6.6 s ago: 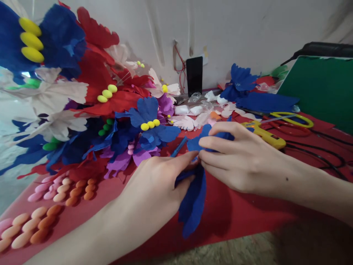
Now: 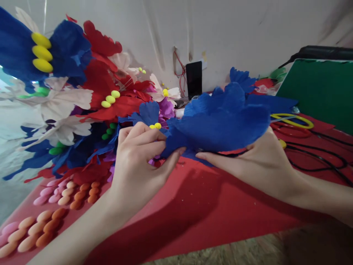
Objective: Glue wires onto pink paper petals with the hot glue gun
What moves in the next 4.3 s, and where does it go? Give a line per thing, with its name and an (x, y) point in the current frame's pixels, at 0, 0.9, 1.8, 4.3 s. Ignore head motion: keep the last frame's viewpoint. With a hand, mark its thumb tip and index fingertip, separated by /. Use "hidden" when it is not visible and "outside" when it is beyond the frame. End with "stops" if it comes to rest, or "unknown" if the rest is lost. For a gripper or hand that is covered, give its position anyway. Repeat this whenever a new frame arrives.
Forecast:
blue paper butterfly: (215, 125) (196, 140) (201, 139) (208, 169)
left hand: (179, 144)/(161, 170) (189, 159)/(191, 164) (185, 151)/(182, 157) (170, 153)/(184, 147)
right hand: (197, 152)/(213, 167) (200, 154)/(206, 168) unknown

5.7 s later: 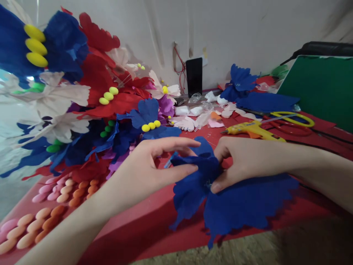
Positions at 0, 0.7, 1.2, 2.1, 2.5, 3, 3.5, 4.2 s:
blue paper butterfly: (212, 188) (207, 197) (207, 153) (204, 139) (213, 157) (195, 159) (194, 171) (193, 181)
left hand: (195, 166)/(202, 149) (194, 153)/(182, 178) (192, 160)/(175, 171) (174, 139)/(170, 127) (181, 144)/(181, 136) (201, 175)/(202, 152) (184, 164)/(196, 162) (182, 165)/(196, 158)
right hand: (208, 195)/(216, 189) (204, 208)/(207, 197) (204, 163)/(201, 158) (213, 111)/(208, 115) (209, 133)/(203, 141) (212, 140)/(208, 148) (208, 154)/(211, 168) (202, 155)/(211, 169)

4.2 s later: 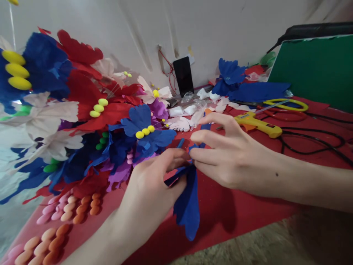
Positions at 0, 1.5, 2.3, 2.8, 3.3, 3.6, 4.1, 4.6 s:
blue paper butterfly: (189, 184) (204, 154) (203, 164) (203, 166) (207, 164) (210, 163) (205, 159) (202, 169)
left hand: (177, 169)/(190, 160) (172, 156)/(180, 137) (181, 163)/(180, 185) (184, 161)/(187, 177) (188, 165)/(186, 181) (190, 174)/(177, 196) (190, 170)/(181, 177) (186, 162)/(176, 174)
right hand: (194, 157)/(206, 169) (205, 134)/(203, 136) (204, 139)/(204, 148) (200, 144)/(210, 155) (201, 149)/(211, 157) (202, 149)/(214, 157) (202, 143)/(213, 151) (201, 145)/(213, 158)

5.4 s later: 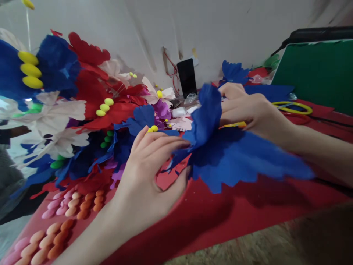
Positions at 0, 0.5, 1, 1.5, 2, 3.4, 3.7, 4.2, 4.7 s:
blue paper butterfly: (218, 147) (201, 145) (203, 147) (210, 149) (202, 157) (208, 160) (209, 167) (205, 152) (200, 157)
right hand: (211, 126)/(216, 141) (202, 153)/(219, 154) (208, 155)/(212, 158) (213, 155)/(214, 161) (205, 159)/(200, 158) (210, 161)/(215, 166) (212, 166)/(217, 172) (213, 153)/(219, 157) (203, 163)/(212, 166)

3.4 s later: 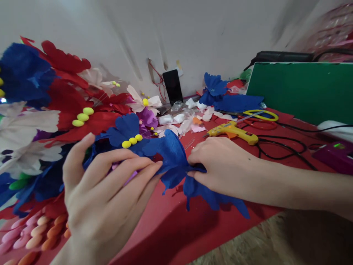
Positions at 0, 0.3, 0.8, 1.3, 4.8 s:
blue paper butterfly: (186, 171) (186, 178) (185, 161) (179, 168) (229, 105)
pale pink paper petal cutouts: (167, 130) (167, 130) (167, 130) (167, 130) (159, 103)
left hand: (155, 170)/(162, 171) (147, 169)/(162, 172) (159, 163)/(156, 151) unknown
right hand: (192, 170)/(197, 174) (193, 176)/(198, 181) (194, 162)/(199, 166) (183, 173)/(191, 176) (163, 106)/(164, 104)

